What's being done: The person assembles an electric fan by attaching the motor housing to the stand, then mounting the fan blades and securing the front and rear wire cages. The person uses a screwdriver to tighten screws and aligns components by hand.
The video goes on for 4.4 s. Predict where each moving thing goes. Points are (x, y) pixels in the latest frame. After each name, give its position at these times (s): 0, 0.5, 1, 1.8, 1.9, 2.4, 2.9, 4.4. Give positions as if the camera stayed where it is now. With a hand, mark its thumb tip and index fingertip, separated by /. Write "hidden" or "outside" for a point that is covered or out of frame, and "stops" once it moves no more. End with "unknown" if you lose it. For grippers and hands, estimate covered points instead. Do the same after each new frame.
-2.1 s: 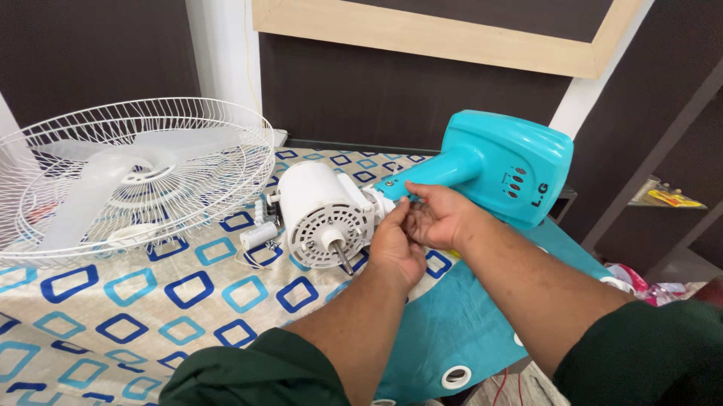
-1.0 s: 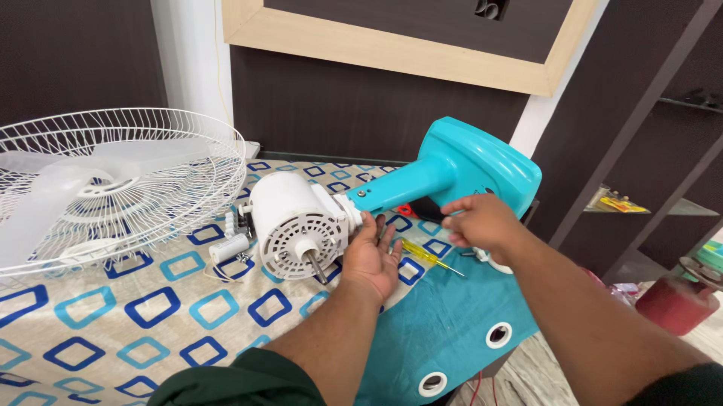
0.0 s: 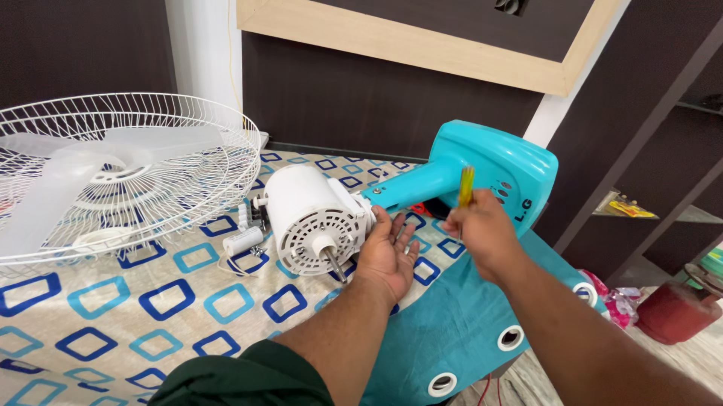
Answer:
teal fan stand with white motor: (424, 183) (447, 177) (450, 171) (445, 177) (445, 176) (447, 177) (453, 171) (433, 185)
yellow screwdriver: (465, 192) (383, 174) (386, 170) (369, 178) (369, 177) (366, 179) (382, 173) (431, 252)
right hand: (454, 209)/(453, 200) (372, 192)/(378, 185) (377, 190)/(381, 183) (366, 189)/(379, 184) (366, 188)/(380, 179) (368, 191)/(378, 179) (376, 190)/(382, 179) (435, 233)/(433, 215)

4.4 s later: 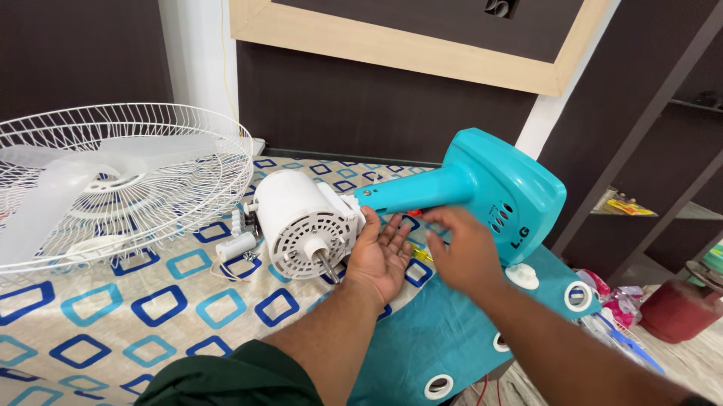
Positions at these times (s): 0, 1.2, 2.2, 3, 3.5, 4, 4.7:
teal fan stand with white motor: (427, 189) (439, 186) (437, 178) (429, 179) (420, 187) (422, 185) (383, 196)
right hand: (429, 237)/(427, 220) (365, 186)/(371, 183) (361, 187)/(369, 184) (360, 186)/(369, 190) (435, 225)/(436, 215) (483, 268)/(474, 260) (378, 178)/(380, 159)

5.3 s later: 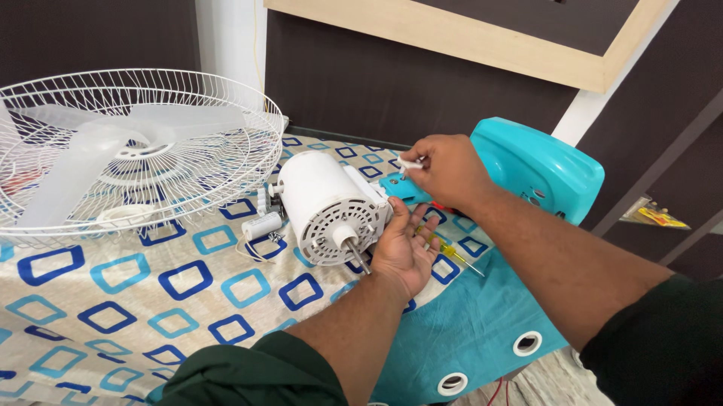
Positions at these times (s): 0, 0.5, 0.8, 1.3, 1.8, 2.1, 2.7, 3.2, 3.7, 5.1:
teal fan stand with white motor: (412, 192) (432, 194) (415, 195) (432, 196) (437, 191) (430, 196) (422, 198) (420, 198) (419, 197) (438, 195)
white wing knob screw: (410, 165) (407, 175) (397, 164) (400, 167) (402, 171) (400, 176) (401, 180) hidden hidden hidden
right hand: (408, 174)/(405, 156) (412, 179)/(400, 167) (400, 165)/(416, 169) (400, 186)/(396, 177) (398, 155)/(409, 154) (402, 161)/(418, 163) (400, 170)/(409, 189) (400, 168)/(398, 147) (398, 173)/(412, 169) (402, 173)/(390, 167)

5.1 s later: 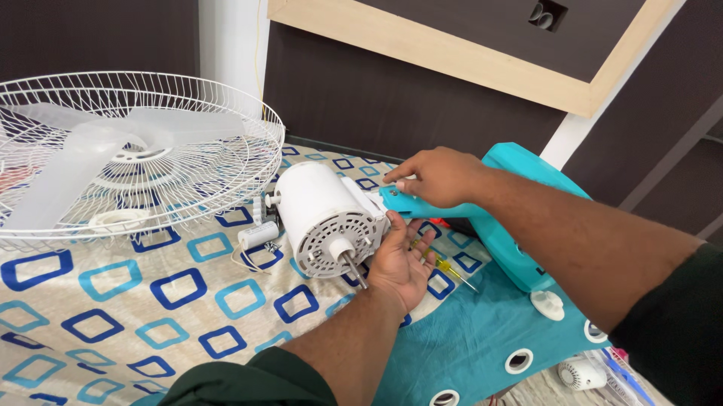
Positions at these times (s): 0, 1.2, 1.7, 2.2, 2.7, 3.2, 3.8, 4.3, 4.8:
teal fan stand with white motor: (435, 210) (448, 200) (459, 207) (444, 212) (462, 196) (460, 213) (468, 216) (437, 214) (437, 214)
translucent fan blade: (102, 140) (102, 140) (102, 140) (102, 140) (102, 140) (102, 140) (102, 140) (102, 140) (69, 148)
left hand: (390, 210)/(410, 207) (397, 214)/(408, 216) (480, 297)/(468, 263) (339, 286)/(353, 276) (365, 179)/(354, 177) (369, 127)/(363, 144) (377, 140)/(359, 135) (342, 118)/(324, 107) (118, 206)/(52, 190)
right hand: (400, 187)/(388, 181) (460, 273)/(469, 283) (491, 257)/(498, 259) (521, 267)/(574, 264) (556, 207)/(582, 197) (555, 162)/(586, 163) (559, 179)/(608, 149) (540, 140)/(584, 119) (320, 266)/(325, 249)

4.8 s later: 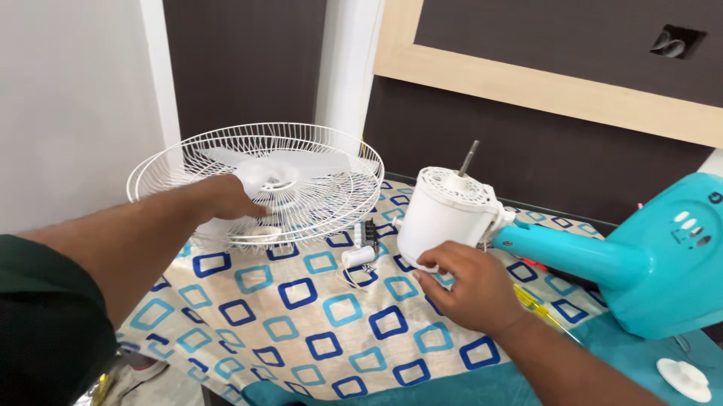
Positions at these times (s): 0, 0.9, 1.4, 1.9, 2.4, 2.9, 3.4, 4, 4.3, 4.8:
translucent fan blade: (255, 173) (109, 143) (128, 160) (114, 152) (79, 134) outside (204, 144) (260, 173) stops
white rear wire cage: (271, 184) (260, 177) (272, 175) (278, 176) (274, 158) (271, 101) (329, 43) (385, 78) (381, 92) (418, 102)
white plastic locking ring: (262, 233) (262, 233) (262, 233) (262, 233) (262, 233) (262, 233) (262, 233) (262, 233) (262, 233) (363, 167)
left hand: (270, 216)/(233, 201) (148, 174)/(110, 187) (158, 182)/(162, 195) (167, 176)/(165, 182) (132, 158)/(146, 180) (97, 133)/(72, 166) (263, 159)/(208, 153) (160, 109)/(137, 104) (338, 71)/(328, 50) (369, 169)/(371, 167)
right hand: (417, 278)/(422, 265) (332, 201)/(340, 218) (358, 197)/(373, 217) (364, 183)/(372, 199) (383, 183)/(376, 181) (394, 137)/(384, 140) (500, 89)/(468, 99) (530, 125)/(507, 133) (522, 135)/(507, 146) (560, 154)/(552, 159)

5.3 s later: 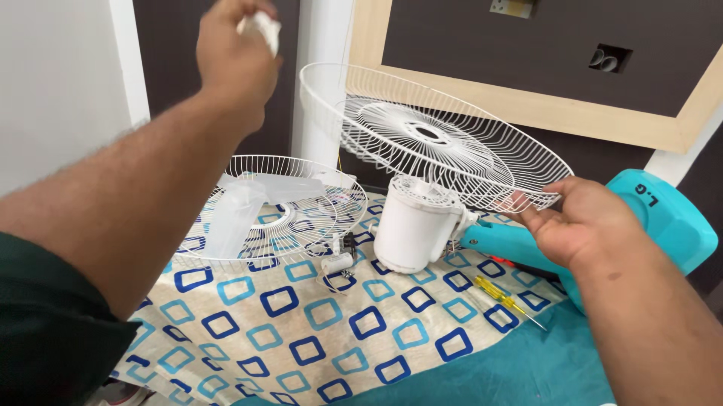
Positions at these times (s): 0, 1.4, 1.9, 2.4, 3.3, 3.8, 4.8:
white rear wire cage: (427, 134) (436, 149) (436, 147) (424, 181) (420, 182) stops
white plastic locking ring: (261, 30) (300, 135) (296, 140) (295, 180) (278, 152) (284, 157) (280, 170)
left hand: (252, 29)/(262, 14) (313, 109)/(303, 137) (308, 113)/(296, 142) (307, 154)/(299, 178) (294, 129)/(308, 160) (297, 126)/(302, 162) (300, 147)/(292, 178)
right hand: (550, 188)/(539, 195) (580, 200)/(573, 209) (578, 202)/(564, 200) (547, 233)/(527, 240) (545, 214)/(515, 213) (544, 222)/(516, 226) (553, 196)/(525, 199)

